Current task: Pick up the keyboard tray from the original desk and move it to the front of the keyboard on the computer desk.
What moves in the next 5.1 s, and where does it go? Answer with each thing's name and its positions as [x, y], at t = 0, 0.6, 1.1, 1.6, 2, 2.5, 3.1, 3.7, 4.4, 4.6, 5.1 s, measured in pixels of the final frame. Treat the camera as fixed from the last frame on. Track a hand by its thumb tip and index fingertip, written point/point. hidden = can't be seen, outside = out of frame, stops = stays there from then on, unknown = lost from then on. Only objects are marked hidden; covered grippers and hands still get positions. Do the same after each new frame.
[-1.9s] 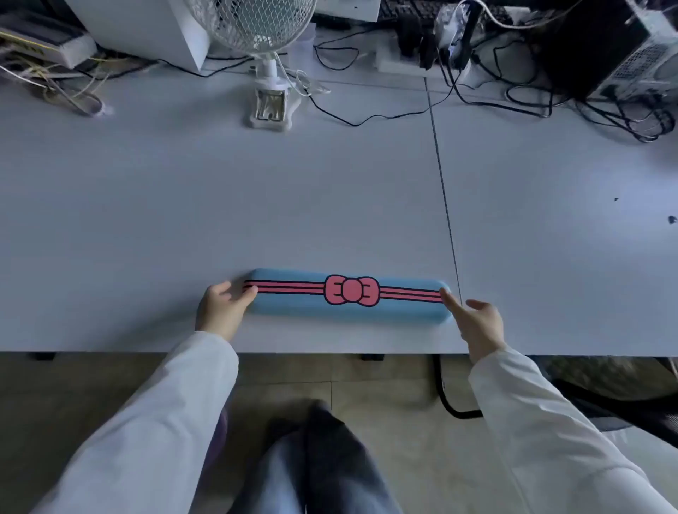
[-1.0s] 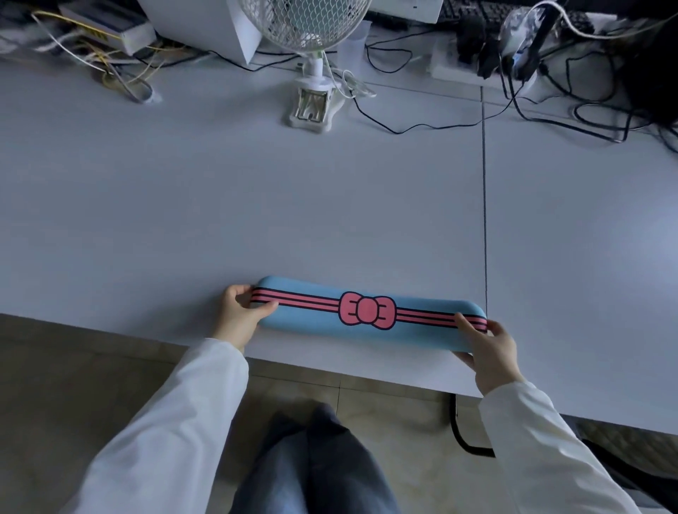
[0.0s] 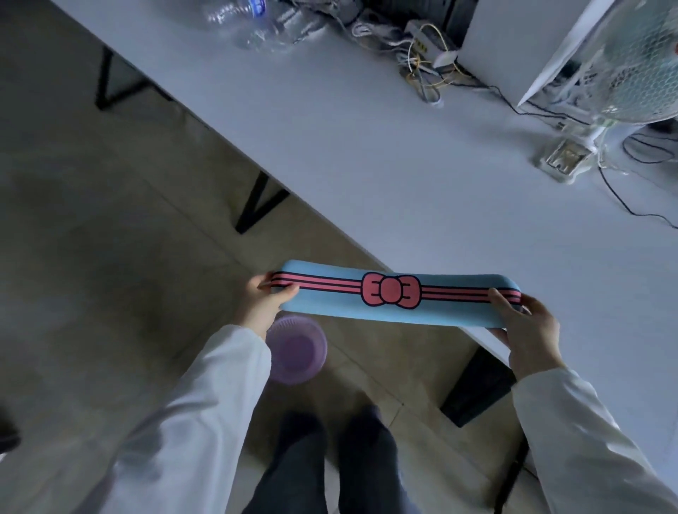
blue keyboard tray (wrist rest) with pink bow: [391, 291] [287, 249] [158, 222] [42, 204] [12, 164] outside outside outside outside outside outside
left hand: [297, 286]/[290, 277] [195, 267]/[184, 263] [56, 246]/[55, 243] outside outside outside outside outside outside outside outside
right hand: [491, 288]/[500, 286] [374, 218]/[388, 216] [239, 183]/[258, 182] [119, 160]/[147, 159] [83, 119]/[113, 122] [43, 30]/[64, 38] outside outside outside outside outside

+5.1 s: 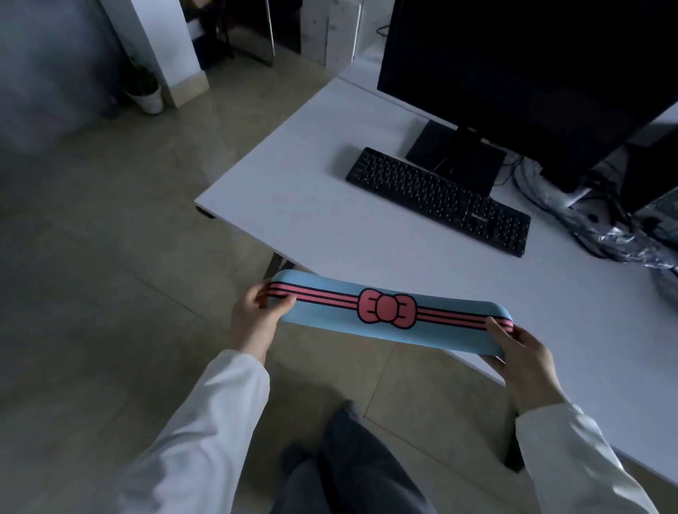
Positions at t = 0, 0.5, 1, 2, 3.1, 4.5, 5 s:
blue keyboard tray (wrist rest) with pink bow: [387, 311] [404, 278] [421, 279] [416, 288] [418, 291] [413, 256] [415, 252]
left hand: [300, 295]/[282, 282] [340, 236]/[327, 225] [373, 220]/[363, 208] [382, 223]/[374, 214] [382, 223]/[372, 220] [356, 210]/[344, 208] [373, 201]/[365, 199]
right hand: [487, 317]/[488, 319] [490, 302]/[489, 306] [497, 323]/[493, 331] [484, 341]/[485, 353] [479, 334]/[482, 348] [489, 272]/[492, 275] [493, 259]/[496, 262]

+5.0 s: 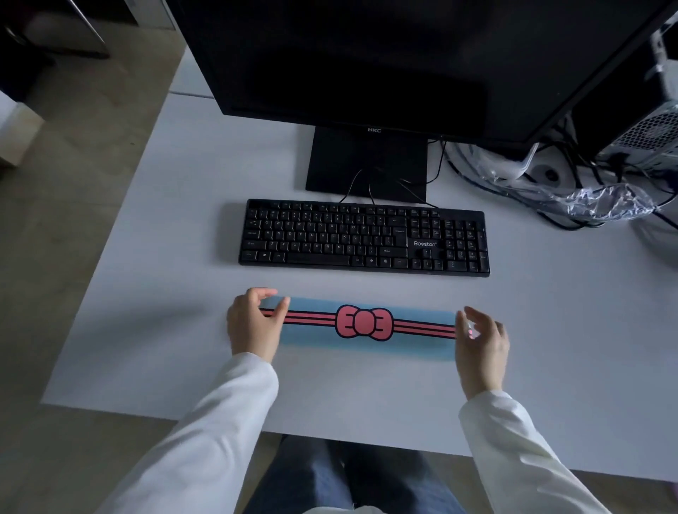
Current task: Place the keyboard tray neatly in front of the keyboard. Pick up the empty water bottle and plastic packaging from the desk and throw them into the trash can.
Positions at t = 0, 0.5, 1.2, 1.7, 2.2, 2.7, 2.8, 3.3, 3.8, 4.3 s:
left hand: [283, 297]/[273, 292] [353, 320]/[355, 306] [319, 304]/[322, 300] [261, 302]/[266, 298] [327, 314]/[334, 313] [551, 406]/[568, 416] [615, 437]/[633, 448] outside outside outside
right hand: [459, 315]/[463, 308] [373, 311]/[372, 307] [421, 313]/[418, 309] [476, 323]/[470, 324] [538, 378]/[523, 371] outside outside outside outside outside

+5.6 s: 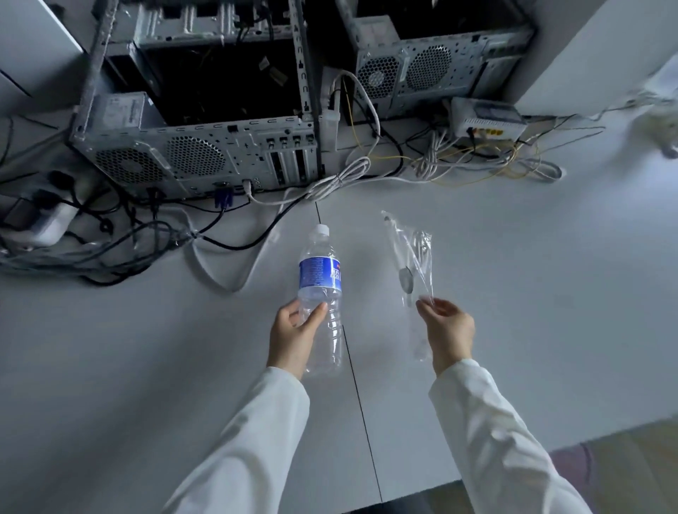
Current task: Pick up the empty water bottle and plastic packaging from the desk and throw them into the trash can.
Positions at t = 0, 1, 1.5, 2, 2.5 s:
empty water bottle with blue label: [321, 300] [611, 513] outside outside [607, 494]
clear plastic packaging: [413, 282] outside outside outside outside
left hand: [329, 303]/[309, 300] outside/[583, 489] outside outside/[668, 509] [620, 499]/[601, 492]
right hand: [417, 300]/[419, 298] outside outside outside outside

